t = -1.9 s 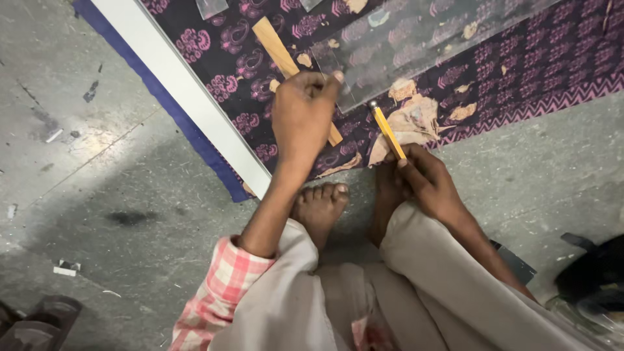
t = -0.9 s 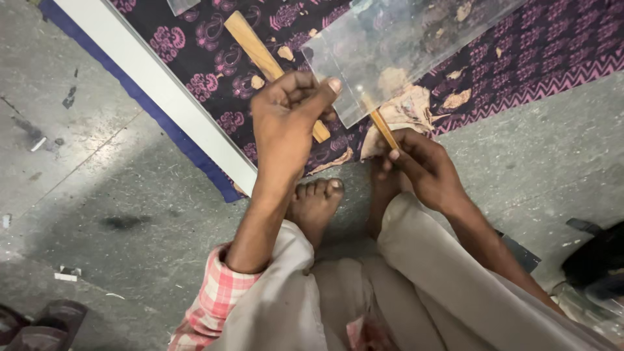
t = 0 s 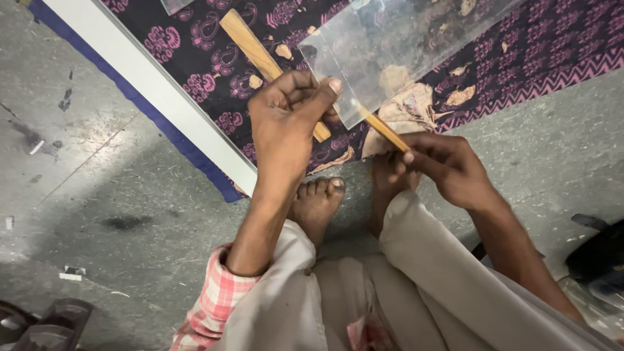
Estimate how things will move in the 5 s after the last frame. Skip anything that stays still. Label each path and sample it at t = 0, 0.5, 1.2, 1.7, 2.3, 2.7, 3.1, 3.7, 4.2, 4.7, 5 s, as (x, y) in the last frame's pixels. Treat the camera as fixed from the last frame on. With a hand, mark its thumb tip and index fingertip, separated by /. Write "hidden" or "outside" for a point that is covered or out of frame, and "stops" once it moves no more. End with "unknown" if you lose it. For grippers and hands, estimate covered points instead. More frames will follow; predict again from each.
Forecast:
yellow-handled glass cutter: (384, 130) (386, 137) (380, 136) (382, 136) (357, 101) (352, 88) (353, 86) (348, 79) (341, 81) (346, 80) (357, 92)
long clear glass sheet: (412, 41) (410, 42) (406, 45) (410, 42) (416, 38) (419, 35) (420, 36) (423, 37) (424, 37) (434, 8) (434, 8)
small clear glass strip: hidden hidden hidden hidden hidden hidden hidden hidden (331, 91) (337, 91) (317, 82)
left hand: (334, 83)/(330, 88) (332, 85)/(330, 86) (330, 84)/(328, 85) (330, 86)/(328, 85) (333, 89)/(329, 90) (334, 89)/(332, 91) (336, 90)/(334, 90) (337, 91)/(334, 91) (336, 92)/(333, 93) (343, 97)/(338, 97) (321, 88)/(318, 89)
right hand: (406, 156)/(391, 149) (410, 167)/(391, 154) (405, 166)/(385, 153) (403, 166)/(386, 151) (382, 137)/(365, 127) (376, 127)/(366, 132) (376, 125)/(367, 131) (373, 121)/(363, 128) (371, 123)/(363, 136) (374, 125)/(357, 105) (377, 130)/(363, 116)

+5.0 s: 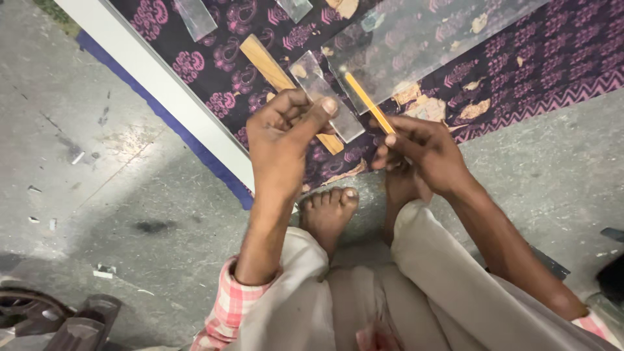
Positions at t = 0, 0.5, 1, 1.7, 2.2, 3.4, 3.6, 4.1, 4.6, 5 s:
yellow-handled glass cutter: (369, 102) (400, 131) (405, 135) (410, 130) (415, 121) (397, 136) (394, 138) (389, 137) (381, 133) (365, 139)
flat wooden ruler: (288, 89) (288, 89) (288, 89) (288, 89) (288, 93) (430, 84) (425, 84) (412, 91) (385, 95) (348, 72)
small clear glass strip: (327, 97) (265, 70) (259, 24) (268, 35) stops
left hand: (329, 103)/(326, 104) (264, 78)/(264, 79) (274, 60)/(267, 62) (343, 107)/(339, 65) (297, 85)/(287, 114) (315, 89)/(327, 90) (318, 88)/(331, 87) (329, 92)/(335, 79) (330, 95)/(338, 81) (323, 92)/(334, 71)
right hand: (389, 140)/(375, 126) (419, 160)/(408, 154) (424, 164)/(413, 158) (426, 159)/(416, 151) (436, 145)/(434, 129) (424, 119)/(434, 83) (420, 122)/(430, 86) (412, 127)/(419, 89) (397, 124)/(400, 89) (367, 106)/(379, 94)

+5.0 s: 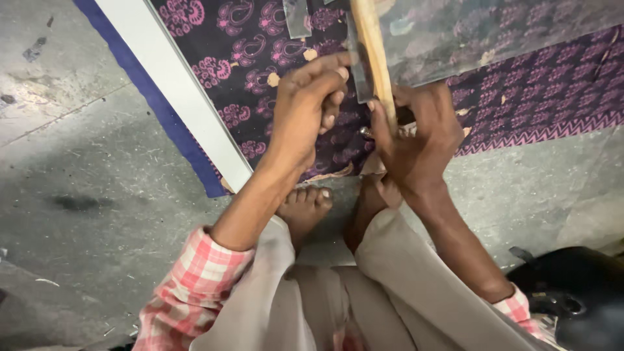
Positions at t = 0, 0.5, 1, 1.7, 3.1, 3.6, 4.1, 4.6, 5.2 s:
yellow-handled glass cutter: (369, 134) hidden hidden hidden (467, 171) (478, 155) (481, 144) (456, 97) (387, 73)
flat wooden ruler: (376, 63) (355, 51) (364, 67) (367, 66) outside outside outside outside outside
left hand: (341, 76)/(352, 60) (326, 74)/(311, 35) (355, 90)/(337, 25) (343, 101)/(333, 59) (359, 85)/(338, 11) (357, 87)/(332, 5) (357, 83)/(332, 0) (351, 80)/outside (342, 96)/(342, 6)
right hand: (377, 103)/(395, 93) (342, 101)/(372, 82) (363, 96)/(372, 72) (356, 124)/(367, 97) (453, 165)/(460, 152) (424, 134)/(421, 118) (433, 133)/(427, 117) (387, 72)/(397, 70) (356, 37)/(366, 8)

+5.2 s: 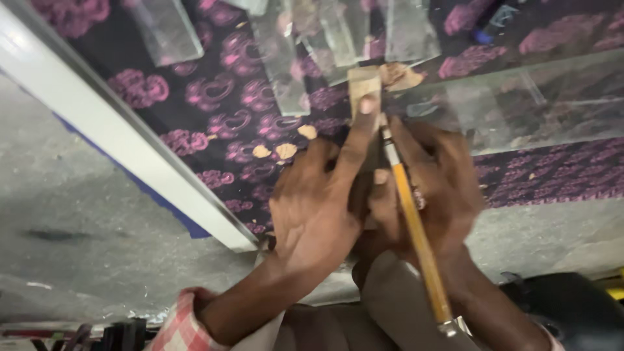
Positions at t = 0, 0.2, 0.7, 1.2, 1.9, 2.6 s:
yellow-handled glass cutter: (416, 234) (413, 225) (417, 223) (411, 209) (402, 208) (392, 229)
flat wooden ruler: (369, 141) (365, 134) (363, 108) (355, 119) (361, 113) (360, 113)
left hand: (352, 190)/(364, 109) (356, 183)/(362, 105) (354, 189)/(369, 106) (363, 170)/(364, 106) (357, 167)/(369, 108) (362, 160)/(367, 97)
right hand: (380, 167)/(397, 123) (379, 159)/(394, 111) (384, 141)/(394, 95) (381, 153)/(394, 102) (374, 143)/(388, 121) (369, 157)/(375, 131)

